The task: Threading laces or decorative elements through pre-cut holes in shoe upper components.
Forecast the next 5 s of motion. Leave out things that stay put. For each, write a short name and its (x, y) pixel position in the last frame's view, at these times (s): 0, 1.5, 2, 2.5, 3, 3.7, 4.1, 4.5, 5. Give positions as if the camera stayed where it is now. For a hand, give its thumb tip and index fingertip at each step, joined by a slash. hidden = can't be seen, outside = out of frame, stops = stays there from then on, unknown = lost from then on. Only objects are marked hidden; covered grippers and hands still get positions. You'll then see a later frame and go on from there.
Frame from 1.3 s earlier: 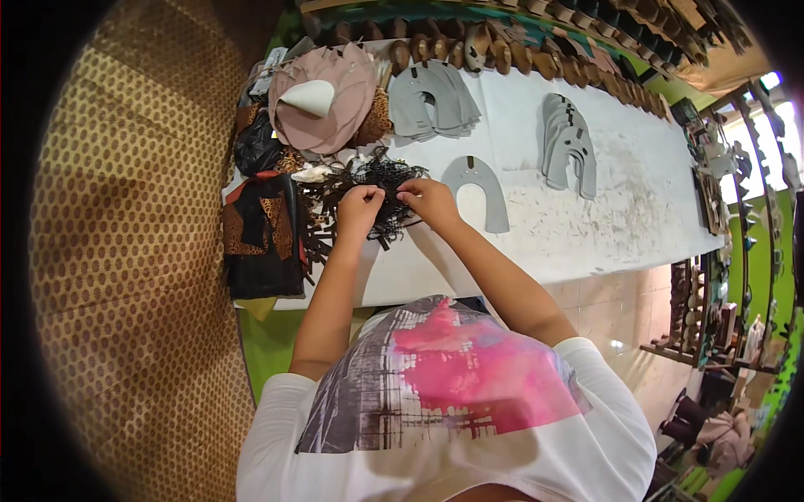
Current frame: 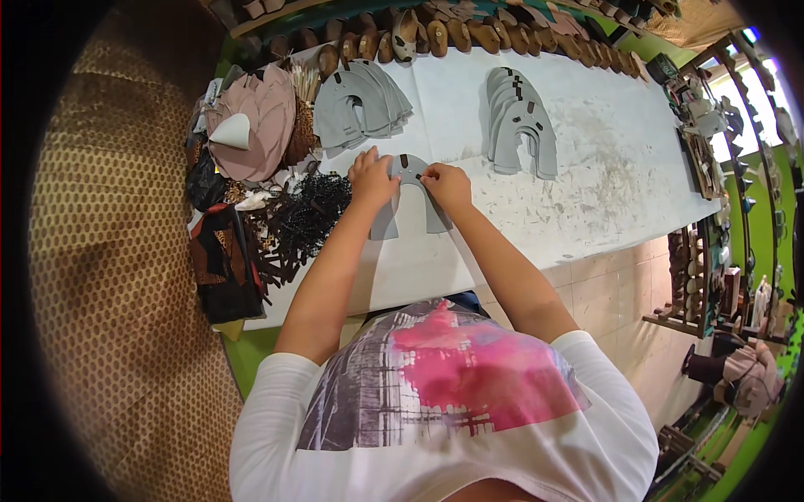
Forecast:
grey U-shaped shoe upper: (407, 174) (421, 176) (423, 182) (422, 185) (419, 185) (421, 177) (407, 173) stops
left hand: (397, 178)/(389, 157) (414, 181)/(411, 177) (411, 182)/(408, 182) (406, 182)/(404, 184) (401, 179)/(396, 179) (425, 179)/(403, 183) (400, 168)/(385, 168) (399, 171)/(386, 172) (392, 175)/(384, 160)
right hand: (424, 179)/(425, 178) (431, 202)/(430, 191) (430, 205)/(432, 197) (432, 206)/(431, 195) (429, 207)/(429, 195) (429, 207)/(427, 190) (427, 203)/(425, 182) stops

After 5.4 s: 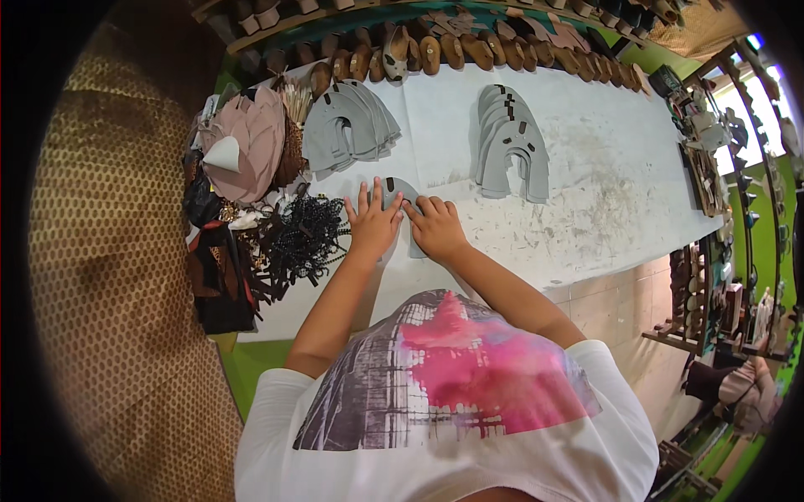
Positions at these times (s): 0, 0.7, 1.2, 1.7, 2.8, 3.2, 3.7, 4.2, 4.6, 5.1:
short black decorative strip: hidden hidden hidden hidden (371, 228) (381, 230) (384, 203) stops
left hand: (398, 215)/(400, 195) (404, 228)/(386, 200) (338, 238)/(340, 225) (314, 229)/(311, 229) (364, 231)/(362, 225) (376, 232)/(373, 228) (375, 210)/(370, 209) (379, 211)/(380, 205) (386, 220)/(384, 208) (401, 227)/(387, 202)
right hand: (417, 223)/(408, 204) (407, 226)/(414, 198) (411, 234)/(418, 213) (400, 232)/(402, 221) (371, 234)/(378, 235) (384, 233)/(393, 229) (417, 212)/(420, 211) (406, 195)/(411, 181) (392, 205)/(401, 196) (391, 198)/(403, 201)

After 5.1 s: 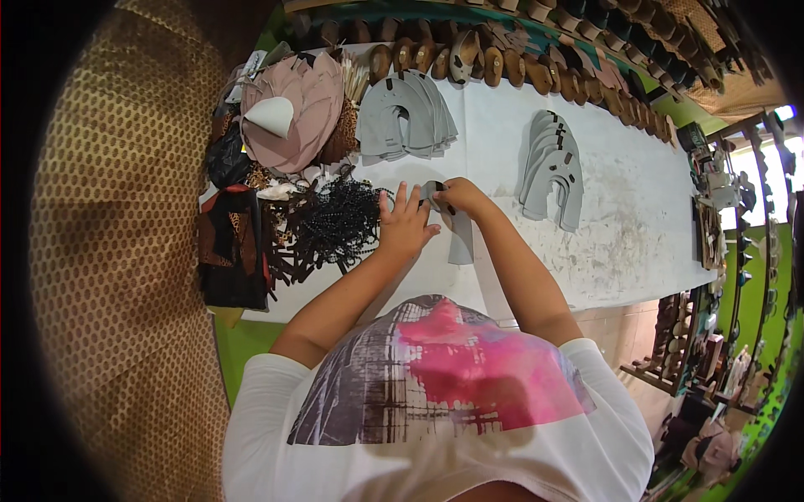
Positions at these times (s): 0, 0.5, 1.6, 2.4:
right hand: (431, 197)/(440, 202) (434, 190)/(435, 193) (435, 195)/(438, 195) (435, 178)/(442, 186)

